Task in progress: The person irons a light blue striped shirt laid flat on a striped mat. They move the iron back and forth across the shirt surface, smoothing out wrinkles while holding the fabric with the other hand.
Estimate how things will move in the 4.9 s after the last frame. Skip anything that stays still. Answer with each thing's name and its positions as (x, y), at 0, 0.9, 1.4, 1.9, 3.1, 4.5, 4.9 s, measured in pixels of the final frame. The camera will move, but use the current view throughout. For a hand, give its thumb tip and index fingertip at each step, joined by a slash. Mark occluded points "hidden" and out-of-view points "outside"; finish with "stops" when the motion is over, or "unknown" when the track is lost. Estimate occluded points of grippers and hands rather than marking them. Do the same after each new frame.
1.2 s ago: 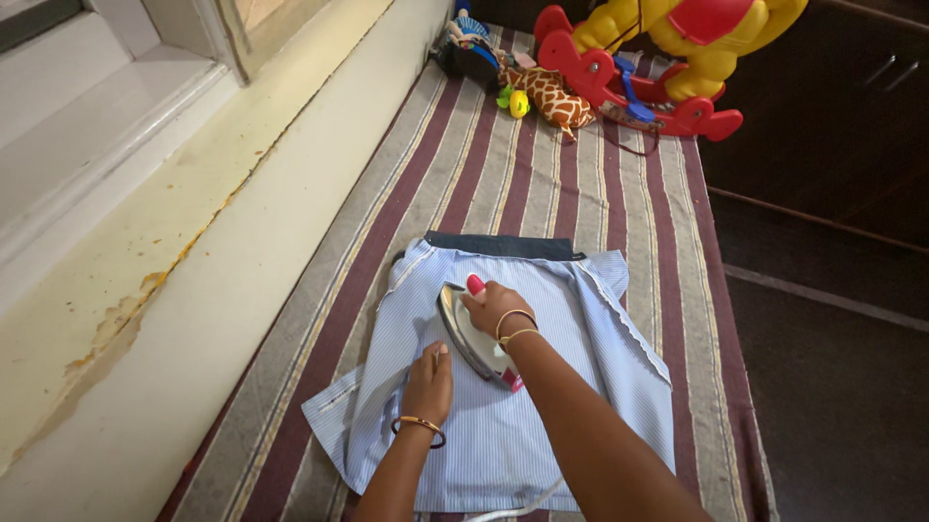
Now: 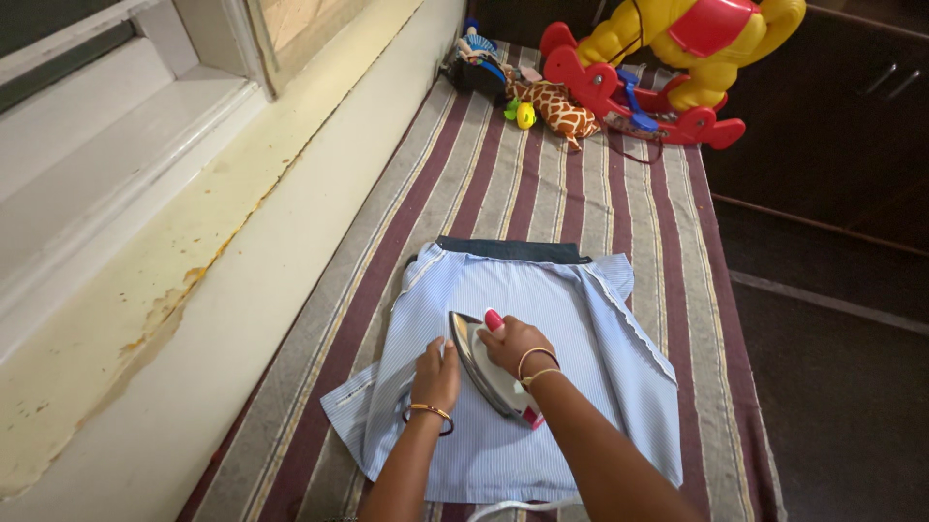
white and pink clothes iron: (493, 368) (488, 360) (485, 351) (484, 351) (495, 382) (497, 404) (488, 391)
left hand: (451, 344)/(440, 337) (450, 344)/(441, 338) (445, 341)/(449, 351) (443, 338)/(435, 333) (442, 340)/(431, 333) (493, 361)/(475, 344) (490, 364)/(473, 347)
right hand: (481, 332)/(505, 337) (475, 324)/(499, 329) (471, 315)/(496, 319) (470, 314)/(494, 318) (479, 355)/(504, 353) (492, 369)/(504, 371) (485, 363)/(498, 356)

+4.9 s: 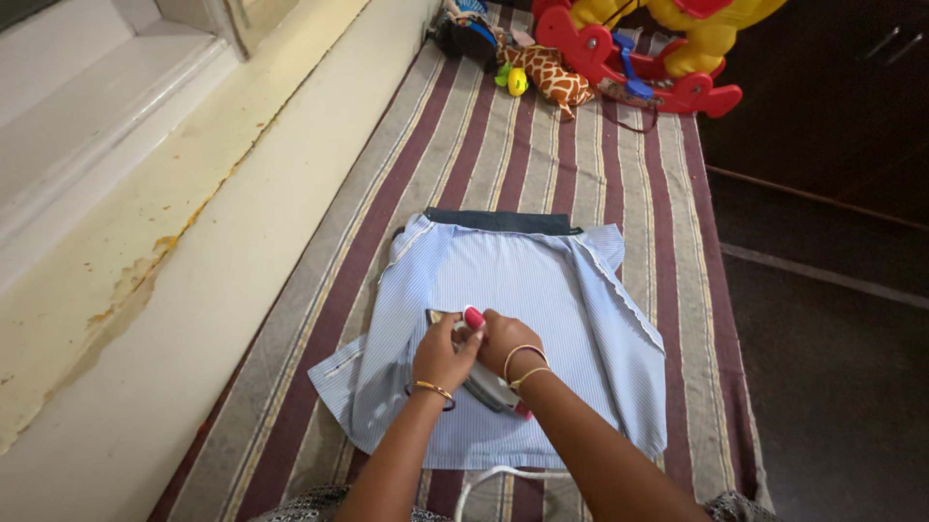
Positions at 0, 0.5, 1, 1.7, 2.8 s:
white and pink clothes iron: (478, 362) (475, 343) (474, 334) (476, 340) (483, 375)
left hand: (480, 335)/(463, 319) (479, 328)/(473, 298) (479, 326)/(479, 294) (479, 325)/(482, 297) (502, 338)/(494, 320)
right hand: (475, 335)/(488, 328) (475, 317)/(484, 306) (460, 297)/(481, 299) (475, 322)/(487, 305) (497, 357)/(508, 316)

